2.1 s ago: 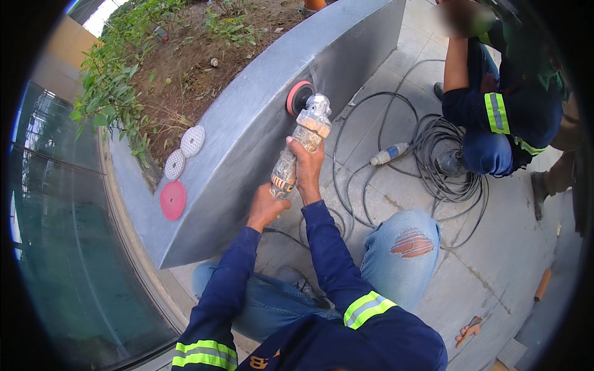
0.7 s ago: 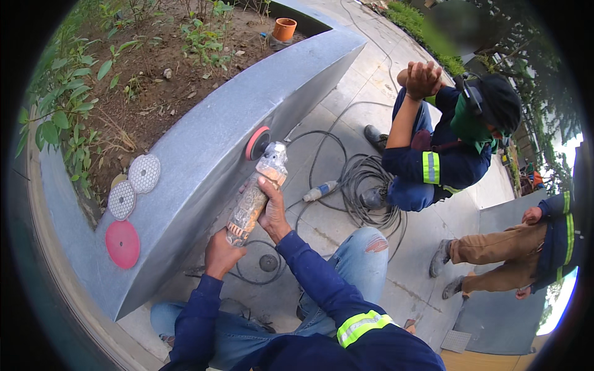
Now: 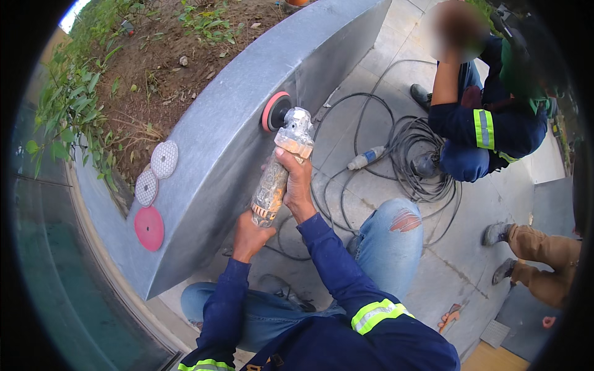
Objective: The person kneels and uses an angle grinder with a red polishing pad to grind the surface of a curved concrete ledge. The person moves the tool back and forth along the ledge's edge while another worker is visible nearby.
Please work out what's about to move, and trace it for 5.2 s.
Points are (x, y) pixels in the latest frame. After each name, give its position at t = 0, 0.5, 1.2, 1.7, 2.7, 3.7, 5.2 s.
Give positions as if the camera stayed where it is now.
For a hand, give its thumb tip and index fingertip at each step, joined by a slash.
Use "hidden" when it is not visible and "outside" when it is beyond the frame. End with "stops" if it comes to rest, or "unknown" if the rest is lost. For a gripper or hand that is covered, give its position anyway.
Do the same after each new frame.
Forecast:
angle grinder with red polishing pad: (283, 161) (283, 153) (274, 156) (285, 154) (283, 151) (287, 147) (294, 135)
left hand: (273, 227)/(268, 214) (269, 221)/(263, 210) (266, 224)/(260, 214) (270, 222)/(266, 211) (272, 218)/(268, 208) (278, 216)/(272, 204) (283, 204)/(275, 191)
right hand: (281, 149)/(279, 144) (281, 143)/(279, 137) (276, 145)/(274, 138) (283, 144)/(281, 138) (284, 141)/(281, 136) (289, 134)/(284, 128) (296, 122)/(291, 118)

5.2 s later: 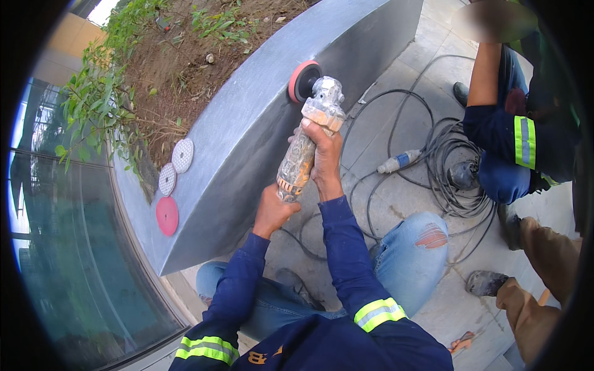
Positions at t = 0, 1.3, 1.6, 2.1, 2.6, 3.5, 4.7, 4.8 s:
angle grinder with red polishing pad: (311, 135) (312, 140) (311, 141) (317, 134) (307, 147) (309, 133) (298, 138) (299, 143)
left hand: (299, 204)/(293, 190) (303, 207)/(296, 195) (302, 210)/(295, 198) (305, 204)/(301, 192) (299, 214)/(295, 201) (301, 204)/(297, 193) (290, 209)/(287, 199) (290, 210)/(287, 201)
right hand: (307, 123)/(305, 117) (309, 128)/(307, 123) (308, 131)/(304, 126) (314, 122)/(311, 118) (304, 134)/(303, 129) (304, 122)/(303, 116) (293, 128)/(301, 117) (294, 130)/(302, 119)

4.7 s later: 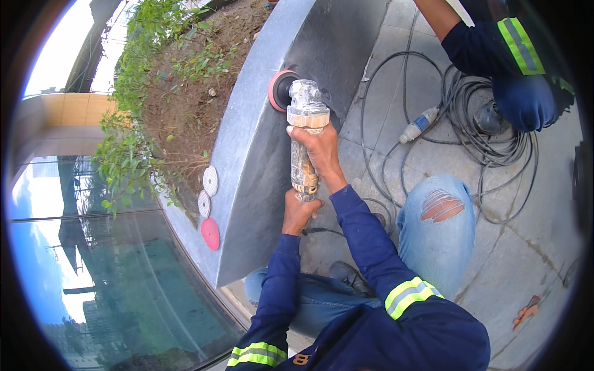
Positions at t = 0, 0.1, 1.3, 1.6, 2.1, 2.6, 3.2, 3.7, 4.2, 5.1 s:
angle grinder with red polishing pad: (305, 134) (309, 138) (317, 134) (313, 131) (322, 133) (317, 137) stops
left hand: (321, 202)/(317, 194) (322, 204)/(318, 196) (327, 200)/(322, 189) (326, 198)/(322, 189) (329, 199)/(326, 191) (328, 202)/(325, 193) (332, 202)/(326, 193) stops
right hand: (293, 128)/(300, 115) (296, 129)/(302, 116) (304, 123)/(310, 113) (302, 122)/(308, 112) (307, 122)/(313, 113) (306, 128)/(310, 120) stops

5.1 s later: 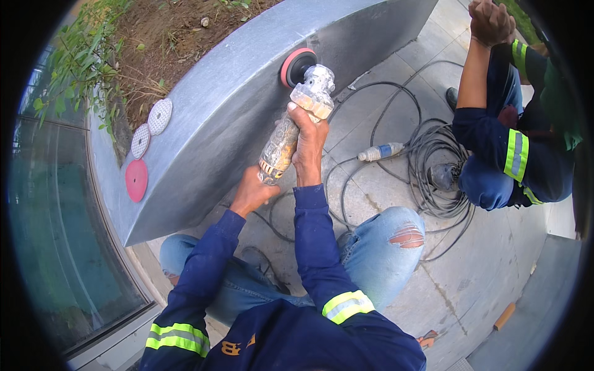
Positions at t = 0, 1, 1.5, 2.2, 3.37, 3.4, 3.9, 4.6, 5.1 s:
angle grinder with red polishing pad: (296, 120) (294, 123) (297, 118) (292, 131) (273, 145) (273, 146) (278, 133) (278, 126) (293, 107)
left hand: (279, 187)/(276, 175) (276, 189)/(272, 178) (278, 184)/(275, 171) (271, 195)/(269, 180) (254, 203)/(252, 191) (253, 205)/(252, 192) (254, 197)/(252, 185) (258, 193)/(255, 181) (265, 180)/(263, 167)
right hand: (294, 105)/(298, 97) (291, 108)/(294, 100) (295, 104)/(299, 98) (270, 137)/(292, 126) (250, 148)/(275, 134) (249, 150)/(274, 136) (252, 139)/(278, 126) (257, 132)/(282, 118) (267, 113)/(295, 102)

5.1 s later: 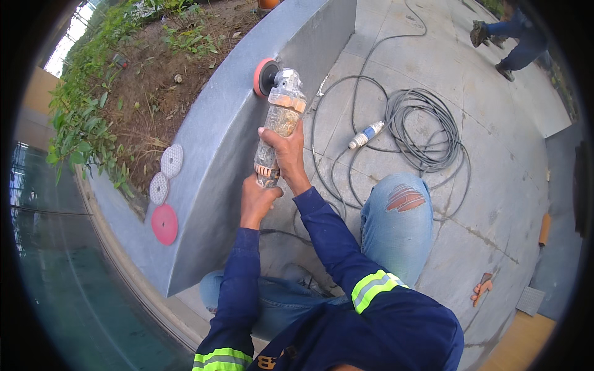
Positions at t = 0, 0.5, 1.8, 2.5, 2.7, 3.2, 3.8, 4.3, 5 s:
angle grinder with red polishing pad: (279, 122) (276, 138) (297, 133) (294, 128) (298, 121) (296, 126) (298, 121) stops
left hand: (279, 192)/(273, 183) (280, 204)/(274, 196) (301, 196)/(295, 188) (295, 195)/(289, 184) (299, 189)/(293, 178) (300, 192)/(294, 183) (300, 190)/(294, 180) stops
right hand: (262, 132)/(279, 118) (261, 147)/(278, 132) (280, 137)/(295, 126) (276, 133)/(292, 121) (280, 126)/(295, 116) (279, 131)/(295, 121) (281, 127)/(295, 117) stops

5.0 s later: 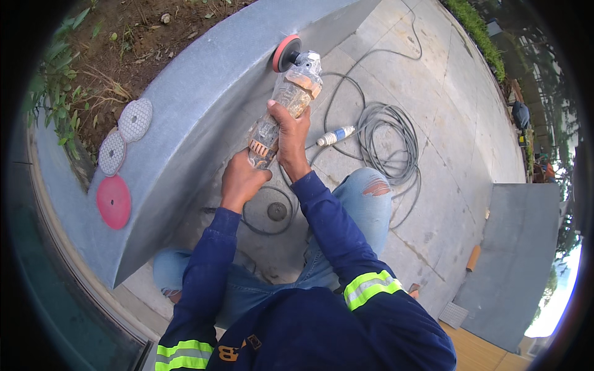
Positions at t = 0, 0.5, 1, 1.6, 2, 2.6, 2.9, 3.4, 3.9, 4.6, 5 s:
angle grinder with red polishing pad: (288, 104) (286, 107) (282, 110) (279, 115) (280, 112) (279, 103) (275, 107) (280, 102) (270, 116) stops
left hand: (266, 175)/(259, 162) (268, 178)/(261, 165) (263, 180)/(256, 166) (263, 183)/(256, 172) (261, 181)/(255, 172) (257, 176)/(252, 165) (257, 178)/(252, 168) (259, 173)/(253, 163) (251, 183)/(247, 173) stops
right hand: (271, 105)/(286, 97) (270, 108)/(283, 102) (267, 110)/(281, 102) (264, 113)/(279, 105) (264, 112)/(279, 106) (265, 105)/(280, 98) (262, 107)/(277, 100) (266, 102)/(280, 98) (257, 115)/(272, 111) stops

